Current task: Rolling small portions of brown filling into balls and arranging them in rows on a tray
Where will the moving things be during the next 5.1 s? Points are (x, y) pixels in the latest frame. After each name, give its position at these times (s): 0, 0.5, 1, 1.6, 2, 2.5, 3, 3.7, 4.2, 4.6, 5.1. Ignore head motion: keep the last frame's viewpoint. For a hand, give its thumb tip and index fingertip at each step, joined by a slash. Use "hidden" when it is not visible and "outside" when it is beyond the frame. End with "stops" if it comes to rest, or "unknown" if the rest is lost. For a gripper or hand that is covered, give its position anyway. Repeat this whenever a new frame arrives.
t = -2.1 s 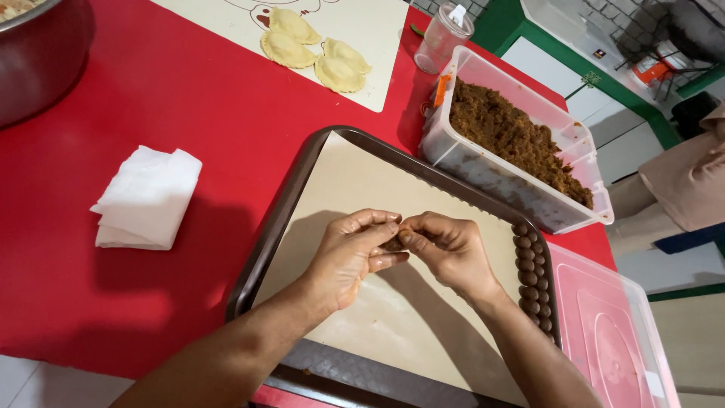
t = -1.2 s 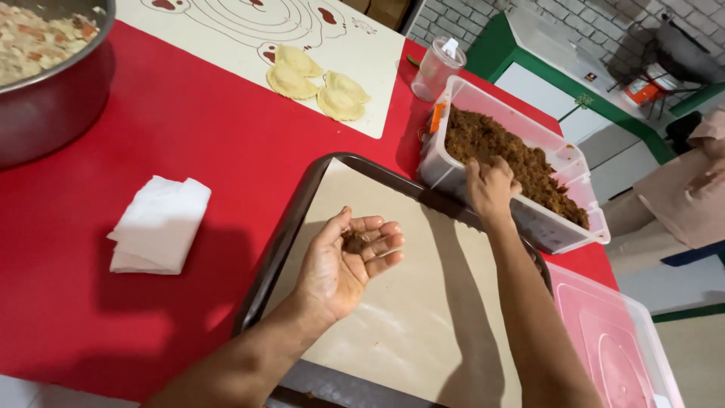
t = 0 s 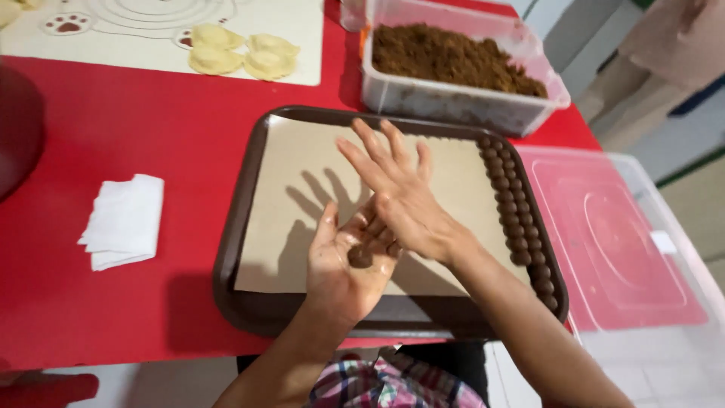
left hand: (333, 201)/(375, 202) (346, 217)/(374, 191) (330, 210)/(359, 189) (321, 252)/(305, 209) (338, 205)/(369, 167) (351, 215)/(371, 184) (372, 202)/(383, 160) (363, 206)/(399, 198) (345, 289)/(294, 228) (357, 214)/(388, 188) (342, 245)/(315, 204)
right hand: (375, 198)/(341, 142) (329, 279)/(306, 210) (348, 258)/(310, 209) (343, 238)/(312, 182) (344, 233)/(325, 175) (340, 310)/(296, 243) (360, 263)/(344, 199) (336, 257)/(319, 196) (351, 252)/(329, 194) (374, 235)/(333, 196) (361, 237)/(349, 177)

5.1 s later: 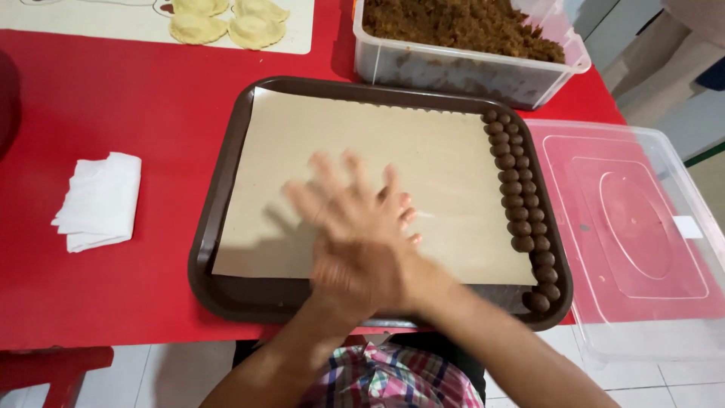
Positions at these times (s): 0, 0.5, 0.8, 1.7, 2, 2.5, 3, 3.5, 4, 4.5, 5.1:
left hand: (318, 230)/(289, 186) (327, 184)/(372, 171) (354, 177)/(386, 141) (345, 190)/(380, 160) (334, 188)/(370, 155) (321, 190)/(369, 193) (313, 233)/(277, 184) (299, 187)/(346, 157) (300, 191)/(336, 199) (277, 194)/(321, 183) (294, 190)/(344, 162)
right hand: (338, 223)/(328, 156) (334, 240)/(326, 175) (330, 205)/(310, 147) (322, 214)/(302, 153) (325, 215)/(313, 155) (326, 233)/(316, 159) (322, 223)/(302, 161) (307, 243)/(286, 177) (294, 233)/(268, 171) (294, 230)/(267, 162) (290, 266)/(261, 203)

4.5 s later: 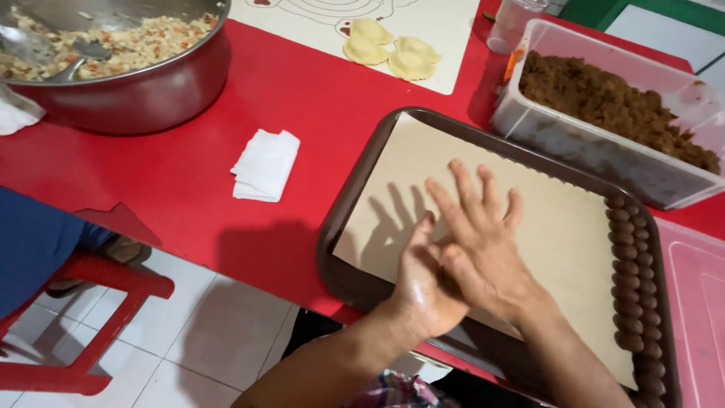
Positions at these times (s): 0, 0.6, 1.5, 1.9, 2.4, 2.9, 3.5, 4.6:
brown filling ball: hidden hidden hidden (475, 277) hidden hidden (463, 294) (624, 348)
left hand: (413, 212)/(459, 216) (434, 214)/(482, 204) (441, 292)/(415, 225) (441, 213)/(461, 250) (412, 266)/(406, 200) (447, 208)/(504, 203) (440, 243)/(448, 279) (608, 362)/(613, 350)
right hand: (446, 249)/(431, 184) (421, 279)/(411, 216) (431, 255)/(439, 196) (480, 242)/(470, 179) (438, 267)/(440, 206) (440, 256)/(450, 190) (492, 284)/(500, 204) outside

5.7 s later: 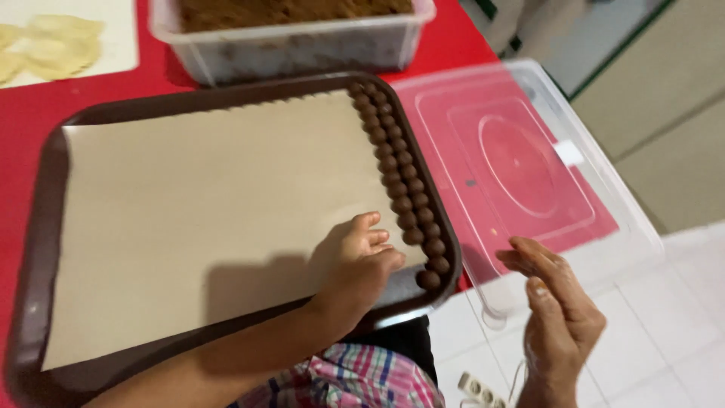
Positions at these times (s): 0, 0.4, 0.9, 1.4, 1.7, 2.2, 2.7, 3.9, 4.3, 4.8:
left hand: (401, 254)/(379, 216) (162, 214)/(172, 205) (91, 215)/(89, 199) (105, 214)/(127, 203) (123, 213)/(141, 203) (121, 212)/(140, 205) (108, 211)/(130, 207) (63, 185)/(118, 188) (80, 185)/(82, 191) (17, 191)/(73, 185)
right hand: (530, 283)/(525, 244) (408, 152)/(398, 123) outside (227, 28)/(230, 27) (217, 10)/outside (228, 10)/(236, 16) (243, 14)/(244, 16) (39, 233)/(8, 221) (105, 180)/(72, 166) (242, 22)/(254, 26)

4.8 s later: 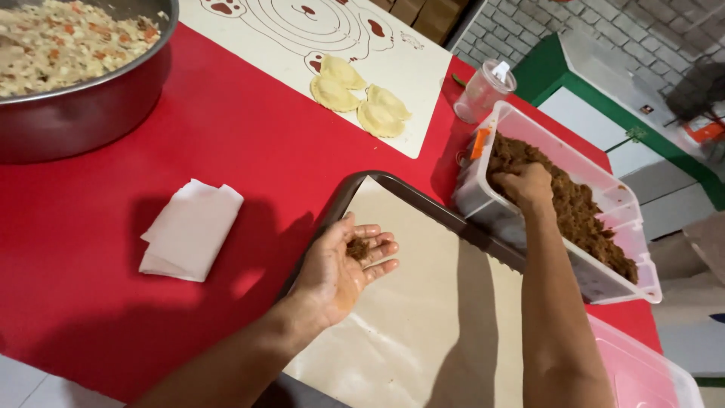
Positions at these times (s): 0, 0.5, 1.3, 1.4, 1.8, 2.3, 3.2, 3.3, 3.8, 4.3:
small lump of brown filling: (358, 248) (359, 255) (376, 256) (373, 254) (367, 249) (372, 255) (405, 283) (399, 276) (383, 265) (391, 263)
left hand: (352, 214)/(373, 229) (351, 218)/(371, 237) (353, 215)/(392, 233) (350, 215)/(386, 232) (353, 216)/(377, 226) (372, 226)/(395, 232) (392, 242)/(428, 246) (388, 237)/(424, 245) (352, 224)/(398, 233) (356, 223)/(398, 231)
right hand: (499, 178)/(504, 186) (503, 179)/(502, 184) (517, 167)/(511, 170) (467, 205)/(458, 196) (374, 272)/(371, 236) (464, 269)/(463, 262) (454, 261)/(456, 265) (466, 237)/(467, 239) (519, 207)/(520, 211) (392, 282)/(400, 261)

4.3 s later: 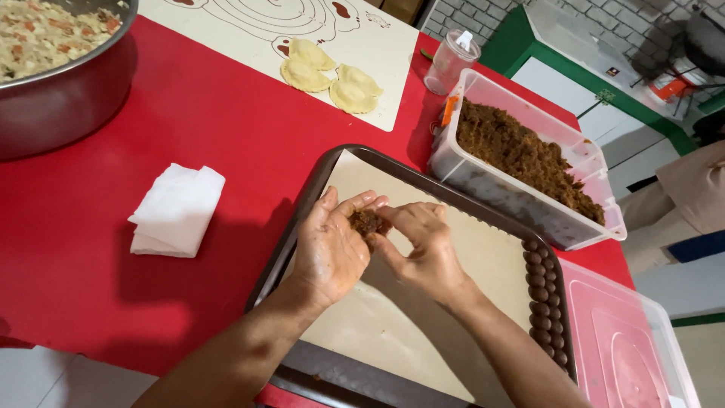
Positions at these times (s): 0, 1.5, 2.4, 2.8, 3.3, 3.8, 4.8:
left hand: (330, 188)/(371, 194) (338, 193)/(372, 202) (349, 201)/(375, 212) (369, 209)/(386, 213) (375, 210)/(388, 210) (370, 210)/(381, 208) (368, 213)/(381, 209)
right hand: (368, 238)/(373, 217) (379, 230)/(368, 215) (374, 243)/(366, 230) (373, 240)/(382, 243) (376, 234)/(368, 228) (395, 211)/(388, 206) (383, 201)/(379, 198)

